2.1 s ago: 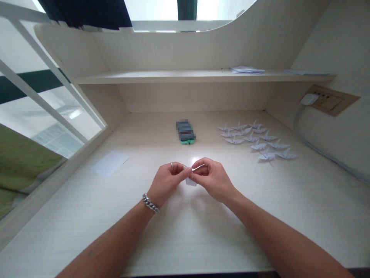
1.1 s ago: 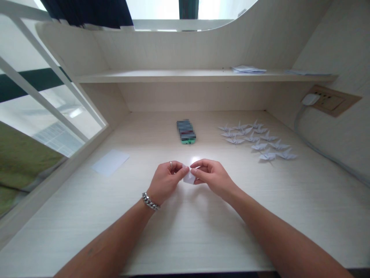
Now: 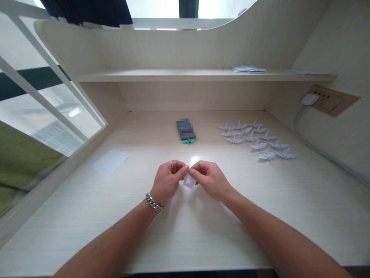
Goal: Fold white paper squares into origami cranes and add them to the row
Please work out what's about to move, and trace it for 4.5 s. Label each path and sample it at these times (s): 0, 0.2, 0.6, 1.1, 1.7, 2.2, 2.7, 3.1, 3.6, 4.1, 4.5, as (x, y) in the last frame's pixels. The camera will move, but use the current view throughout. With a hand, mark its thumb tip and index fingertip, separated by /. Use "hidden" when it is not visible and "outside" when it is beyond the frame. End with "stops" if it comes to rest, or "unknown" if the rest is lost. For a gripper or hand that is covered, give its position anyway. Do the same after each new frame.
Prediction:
partly folded white origami paper: (190, 180) (187, 179) (184, 176) (182, 172) (185, 171) (191, 180) (174, 166) (191, 166) (196, 170) (198, 171) (201, 167)
left hand: (191, 168)/(188, 171) (189, 166)/(186, 169) (185, 163)/(182, 166) (182, 160)/(178, 162) (184, 161)/(180, 163) (191, 167)/(189, 171) (176, 157)/(172, 159) (186, 161)/(184, 163) (192, 171)/(191, 177) (192, 175)/(191, 179) (190, 175)/(192, 175)
right hand: (190, 171)/(192, 178) (189, 172)/(193, 181) (189, 172)/(191, 181) (188, 172)/(189, 179) (191, 169)/(190, 175) (191, 171)/(192, 177) (194, 177)/(195, 182) (190, 166)/(192, 169) (193, 169)/(195, 174) (195, 167)/(197, 172) (198, 164)/(199, 169)

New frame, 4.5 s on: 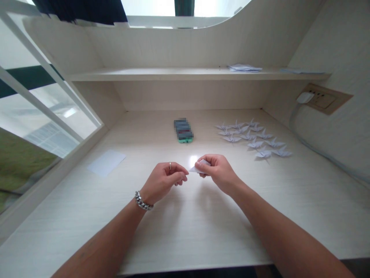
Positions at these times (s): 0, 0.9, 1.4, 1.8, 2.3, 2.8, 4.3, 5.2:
partly folded white origami paper: (198, 167) (196, 166) (186, 174) (190, 166) (189, 155) (186, 154) (188, 165) (188, 168)
left hand: (187, 175)/(189, 175) (192, 176)/(191, 176) (184, 162)/(183, 168) (191, 153)/(189, 159) (190, 162)/(188, 152) (186, 159)/(186, 154) (185, 159)/(184, 155) (184, 158)/(184, 159)
right hand: (195, 164)/(196, 169) (193, 161)/(195, 166) (183, 172)/(186, 178) (187, 162)/(192, 169) (189, 155)/(188, 159) (191, 159)/(188, 152) (193, 157)/(188, 161) (192, 159)/(190, 163)

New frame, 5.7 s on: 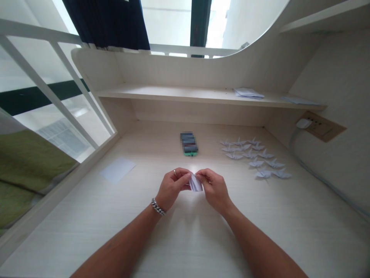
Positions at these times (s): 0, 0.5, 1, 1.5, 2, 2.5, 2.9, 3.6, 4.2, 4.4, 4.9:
partly folded white origami paper: (196, 183) (196, 183) (197, 185) (194, 174) (192, 173) (189, 177) (192, 179) (191, 182) (192, 184) (194, 187) (193, 189)
right hand: (199, 175)/(196, 178) (197, 175)/(194, 177) (196, 175)/(195, 174) (193, 178)/(195, 168) (198, 176)/(194, 176) (197, 178)/(192, 178) (200, 172)/(196, 171) (197, 175)/(196, 176) (197, 175)/(197, 177) (197, 179)/(198, 180) (198, 181)/(197, 183)

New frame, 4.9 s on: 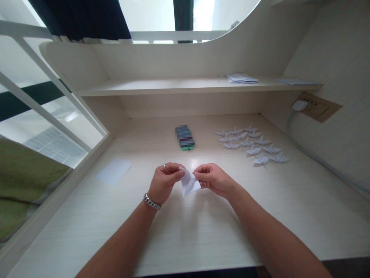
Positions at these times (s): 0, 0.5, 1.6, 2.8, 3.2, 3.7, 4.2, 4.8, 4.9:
partly folded white origami paper: (190, 183) (191, 186) (193, 173) (184, 173) (184, 174) stops
left hand: (186, 172)/(182, 170) (184, 174)/(182, 172) (191, 175)/(196, 166) (189, 170)/(191, 168) (189, 172)/(190, 167) (188, 174)/(190, 166) (189, 174)/(191, 164) (188, 174)/(188, 166) (188, 174)/(187, 166)
right hand: (194, 175)/(194, 177) (194, 177)/(195, 179) (194, 170)/(190, 169) stops

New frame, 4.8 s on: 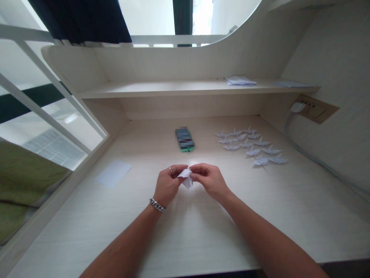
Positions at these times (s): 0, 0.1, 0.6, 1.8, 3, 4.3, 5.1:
left hand: (189, 175)/(188, 168) (188, 175)/(187, 168) (191, 177)/(188, 170) (191, 177)/(191, 171) (190, 176)/(195, 172) (190, 177)/(192, 166) (188, 177)/(191, 171)

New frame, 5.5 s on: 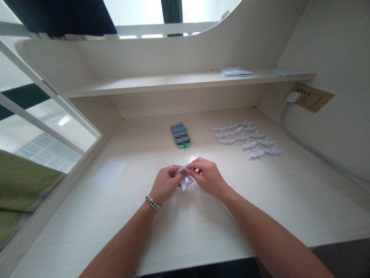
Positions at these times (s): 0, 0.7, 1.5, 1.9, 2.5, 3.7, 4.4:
partly folded white origami paper: (185, 179) (186, 183) (183, 173) (183, 170) (182, 168) stops
left hand: (190, 172)/(189, 174) (191, 174)/(189, 180) (186, 173)/(186, 168) (184, 172)/(183, 166) (184, 170)/(179, 163) (185, 171)/(177, 165) (184, 170)/(177, 165)
right hand: (188, 170)/(184, 171) (188, 167)/(186, 170) (188, 170)/(187, 166) (187, 169)/(189, 164) (184, 175)/(186, 164) (182, 175)/(185, 177) (184, 173)/(185, 178)

